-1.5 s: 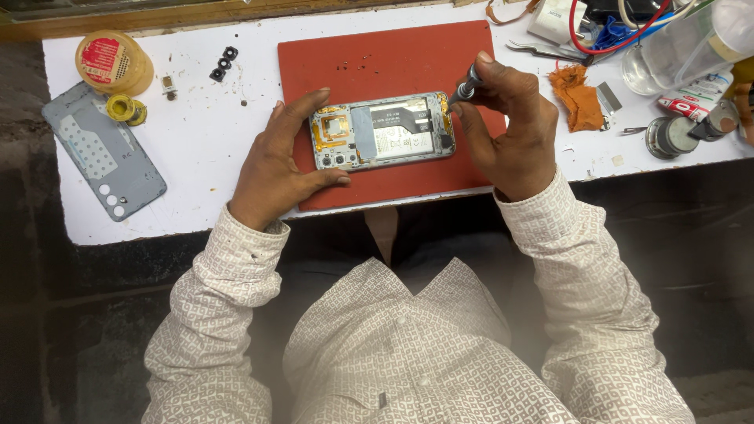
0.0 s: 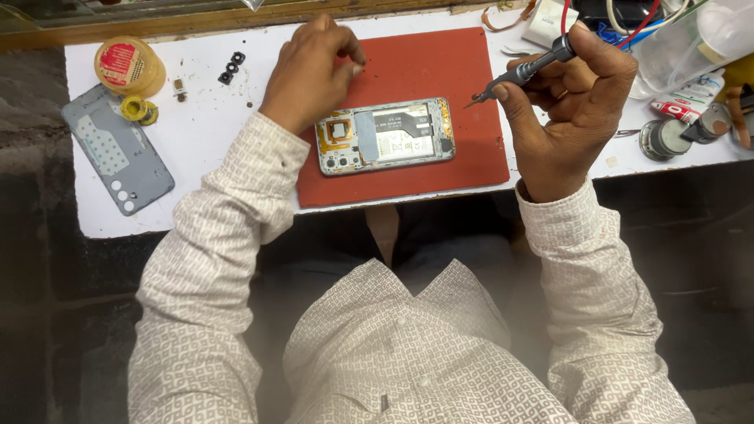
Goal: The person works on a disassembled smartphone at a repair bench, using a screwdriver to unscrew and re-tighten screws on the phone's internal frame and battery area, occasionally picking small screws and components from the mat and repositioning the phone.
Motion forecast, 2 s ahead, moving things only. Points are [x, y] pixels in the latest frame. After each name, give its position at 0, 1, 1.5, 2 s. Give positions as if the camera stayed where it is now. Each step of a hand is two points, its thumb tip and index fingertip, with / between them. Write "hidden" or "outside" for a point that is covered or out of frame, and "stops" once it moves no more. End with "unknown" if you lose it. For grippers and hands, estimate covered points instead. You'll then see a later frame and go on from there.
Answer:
grey metal precision screwdriver: [525, 72] [530, 76] [520, 70] [490, 62]
tiny phone screw: hidden [386, 66] [411, 69] [416, 69]
left hand: [355, 67]/[351, 67] [389, 63]/[374, 63] [406, 73]/[396, 61] [407, 66]/[397, 49]
right hand: [499, 85]/[574, 43] [507, 89]/[583, 49] [503, 79]/[588, 43] [472, 70]/[548, 36]

